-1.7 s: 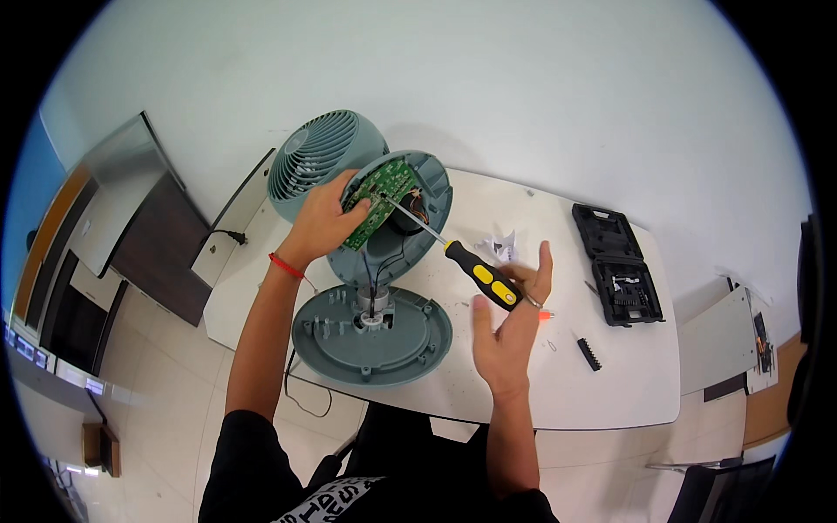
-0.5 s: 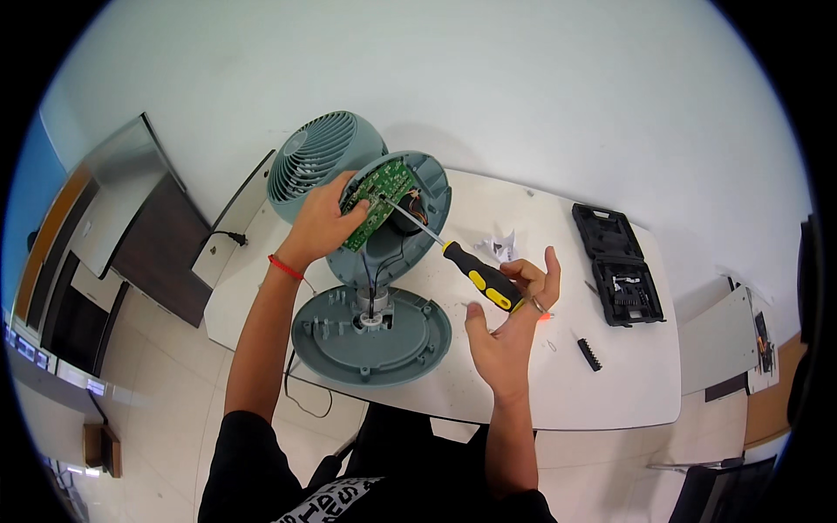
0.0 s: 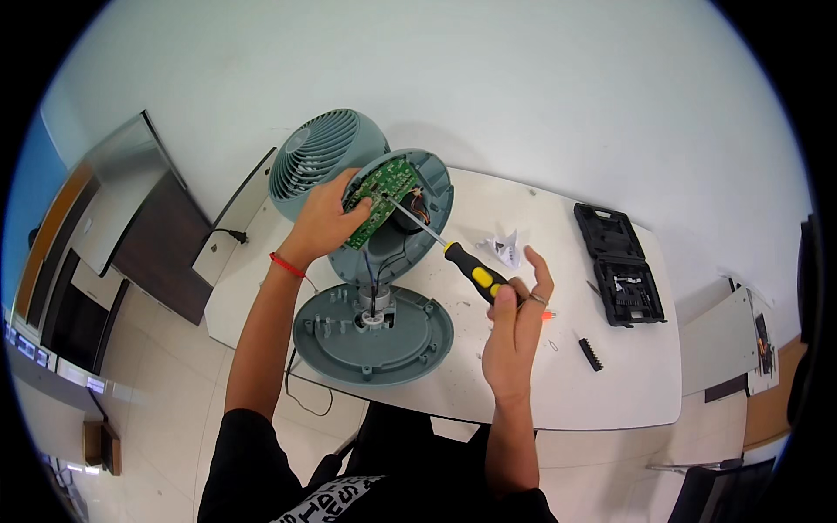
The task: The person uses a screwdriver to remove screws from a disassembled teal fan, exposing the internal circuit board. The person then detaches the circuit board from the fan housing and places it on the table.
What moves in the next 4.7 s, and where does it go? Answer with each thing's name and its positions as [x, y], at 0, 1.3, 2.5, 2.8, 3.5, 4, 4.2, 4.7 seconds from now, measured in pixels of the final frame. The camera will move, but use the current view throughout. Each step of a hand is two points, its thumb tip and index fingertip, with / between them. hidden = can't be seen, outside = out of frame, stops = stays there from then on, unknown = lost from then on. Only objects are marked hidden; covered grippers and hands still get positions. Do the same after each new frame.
black and yellow screwdriver: [460, 256] [464, 255] [542, 293] [629, 331] [559, 330] [443, 295] [433, 296] [426, 300]
small metal screw: [390, 199] [387, 197] hidden hidden [494, 365] hidden hidden hidden
left hand: [368, 201]/[365, 177] [369, 203]/[368, 173] [407, 218]/[401, 214] [487, 400]/[494, 390] [397, 324]/[416, 296] [350, 239]/[339, 191] [351, 242]/[345, 208] [353, 246]/[345, 212]
right hand: [490, 303]/[532, 253] [496, 291]/[535, 252] [588, 307]/[591, 298] [664, 367]/[663, 359] [599, 354]/[605, 338] [474, 330]/[488, 310] [462, 332]/[478, 311] [454, 336]/[471, 313]

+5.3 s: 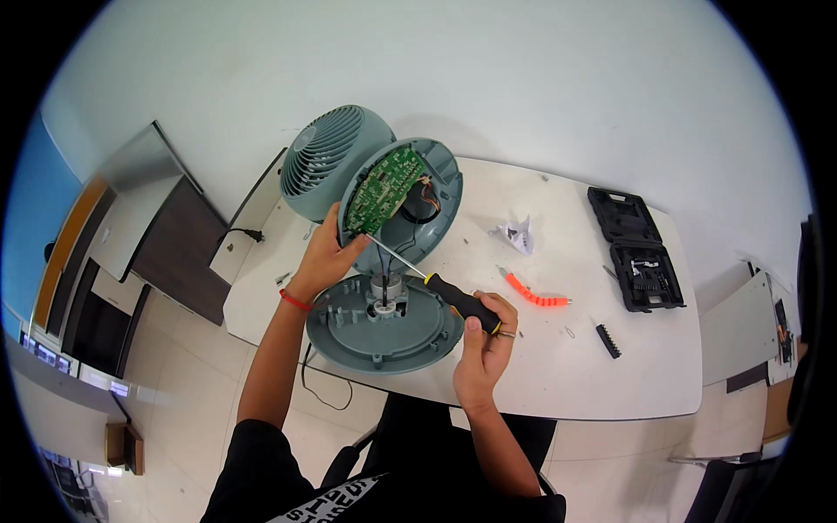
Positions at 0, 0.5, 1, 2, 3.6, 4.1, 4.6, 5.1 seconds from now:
black and yellow screwdriver: [437, 285] [426, 291] [425, 288] [432, 279] [453, 305] [458, 301] stops
right hand: [471, 319]/[484, 298] [453, 325]/[466, 300] [449, 317]/[463, 305] [461, 319]/[485, 281] [485, 338]/[530, 309] [488, 336]/[526, 307] [479, 336]/[524, 307] [471, 339]/[523, 303]

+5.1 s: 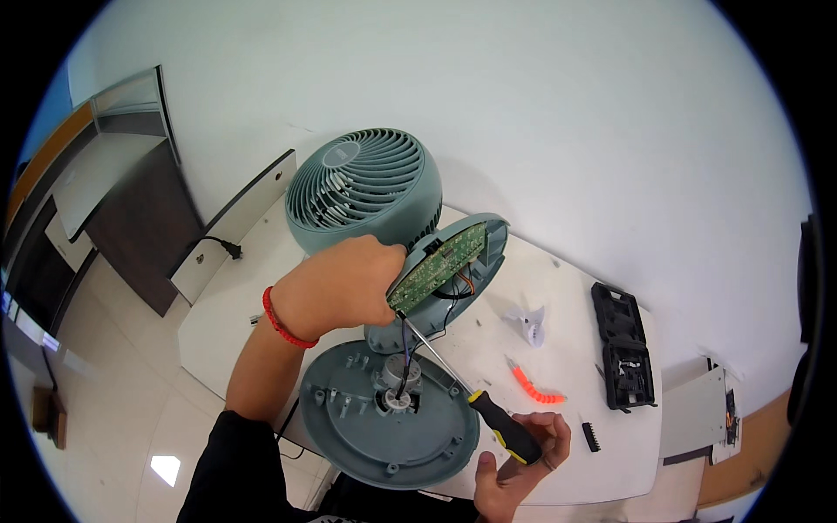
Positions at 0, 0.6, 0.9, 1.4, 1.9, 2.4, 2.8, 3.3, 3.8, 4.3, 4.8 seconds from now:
black and yellow screwdriver: [483, 403] [473, 404] [466, 400] [456, 401] [448, 400] [461, 401] [454, 405] [510, 514] [576, 489] [568, 391] [519, 335]
disassembled teal fan with green circuit board: [421, 297] [417, 296] [429, 294] [426, 293] [426, 293] [427, 293] [428, 294] [455, 309] [455, 309] [455, 309] [417, 291]
small metal screw: [402, 315] [396, 314] [400, 316] [392, 307] [387, 306] [397, 310] [396, 307] [426, 468] hidden hidden hidden
left hand: [387, 305]/[378, 279] [384, 308]/[378, 271] [391, 310]/[421, 257] [381, 304]/[390, 304] [378, 307]/[388, 305] [380, 306]/[390, 304] [385, 306]/[386, 304] [414, 469]/[427, 465] [503, 439]/[512, 433] [442, 338]/[466, 280] [433, 257]/[457, 207]
right hand: [496, 449]/[548, 415] [483, 453]/[544, 419] [484, 447]/[535, 415] [470, 450]/[533, 413] [469, 452]/[524, 419] [475, 446]/[548, 414] [464, 451]/[498, 425] outside/[558, 509] [593, 502]/[602, 492] [588, 420]/[590, 407] [543, 370]/[548, 356]

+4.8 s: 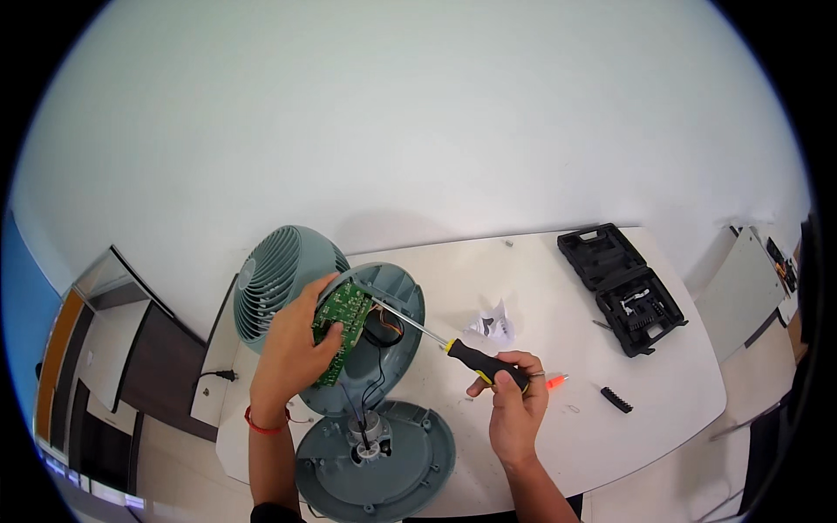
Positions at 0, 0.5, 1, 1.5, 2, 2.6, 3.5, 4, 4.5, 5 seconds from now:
black and yellow screwdriver: [459, 350] [455, 358] [457, 356] [454, 362] [443, 370] [457, 342] [454, 350] [461, 345] [466, 338] [464, 345]
right hand: [499, 372]/[503, 355] [498, 379]/[499, 360] [498, 381]/[500, 360] [488, 393]/[495, 372] [468, 416]/[489, 387] [503, 366]/[518, 347] [496, 388]/[515, 359] [513, 363]/[537, 325] [516, 365]/[542, 318] [513, 366]/[546, 316]

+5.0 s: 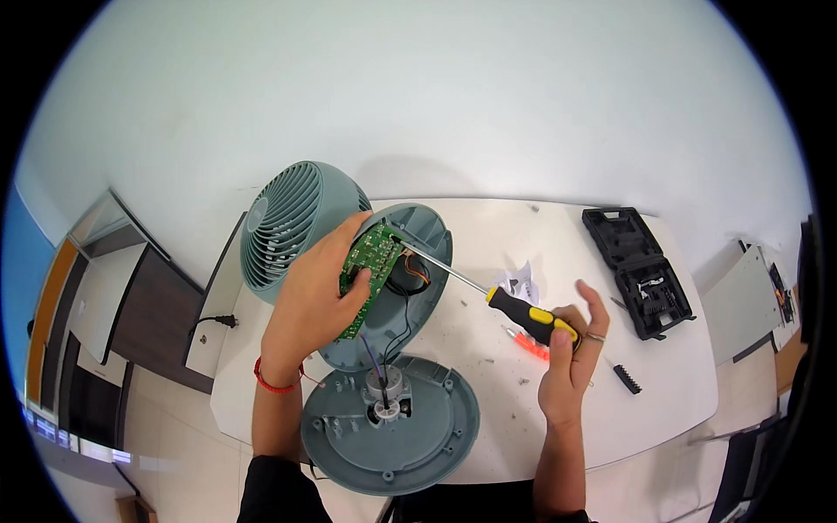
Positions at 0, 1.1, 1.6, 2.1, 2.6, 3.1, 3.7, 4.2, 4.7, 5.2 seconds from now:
black and yellow screwdriver: [501, 301] [506, 294] [503, 297] [506, 294] [509, 293] [506, 296] [507, 297] [504, 299] [512, 302] [523, 326]
small metal screw: [399, 242] [402, 241] [401, 242] [400, 243] [404, 241] [400, 244] [403, 242] [403, 243] [403, 249] [385, 293]
right hand: [551, 328]/[584, 282] [541, 327]/[586, 279] [549, 330]/[576, 282] [551, 323]/[576, 281] [558, 315]/[582, 275] [561, 314]/[565, 284] [553, 314]/[568, 278] [560, 308]/[550, 290] [572, 309]/[560, 293] [585, 316]/[568, 307]

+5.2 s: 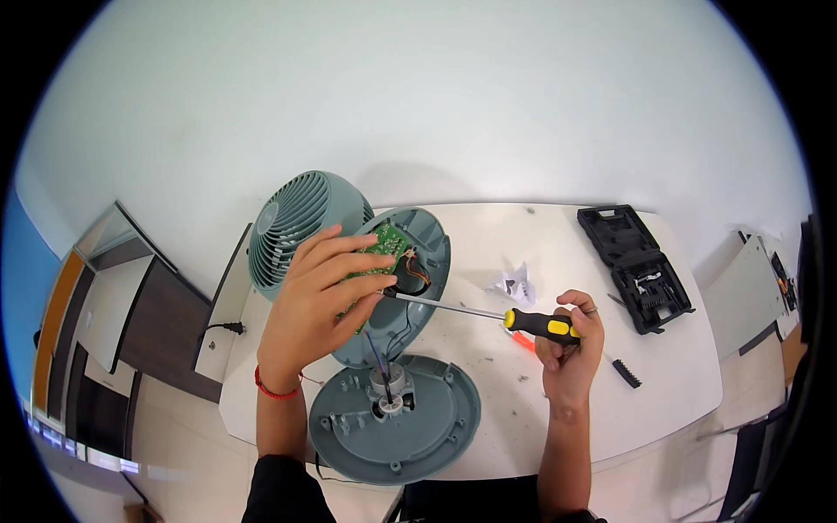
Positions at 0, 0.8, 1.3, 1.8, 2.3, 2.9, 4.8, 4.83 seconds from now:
black and yellow screwdriver: [518, 320] [642, 420] [572, 395] [471, 338] [469, 346] stops
left hand: [370, 296]/[386, 281] [531, 442]/[515, 444] [491, 467]/[484, 455] [347, 275]/[335, 219] [335, 303]/[346, 233] [339, 308]/[344, 234] stops
right hand: [577, 309]/[562, 301] [672, 437]/[662, 430] [606, 416]/[600, 405] [517, 359]/[502, 355] [516, 360]/[499, 359] [519, 358]/[500, 360] [503, 376]/[520, 349] [502, 378]/[521, 349]

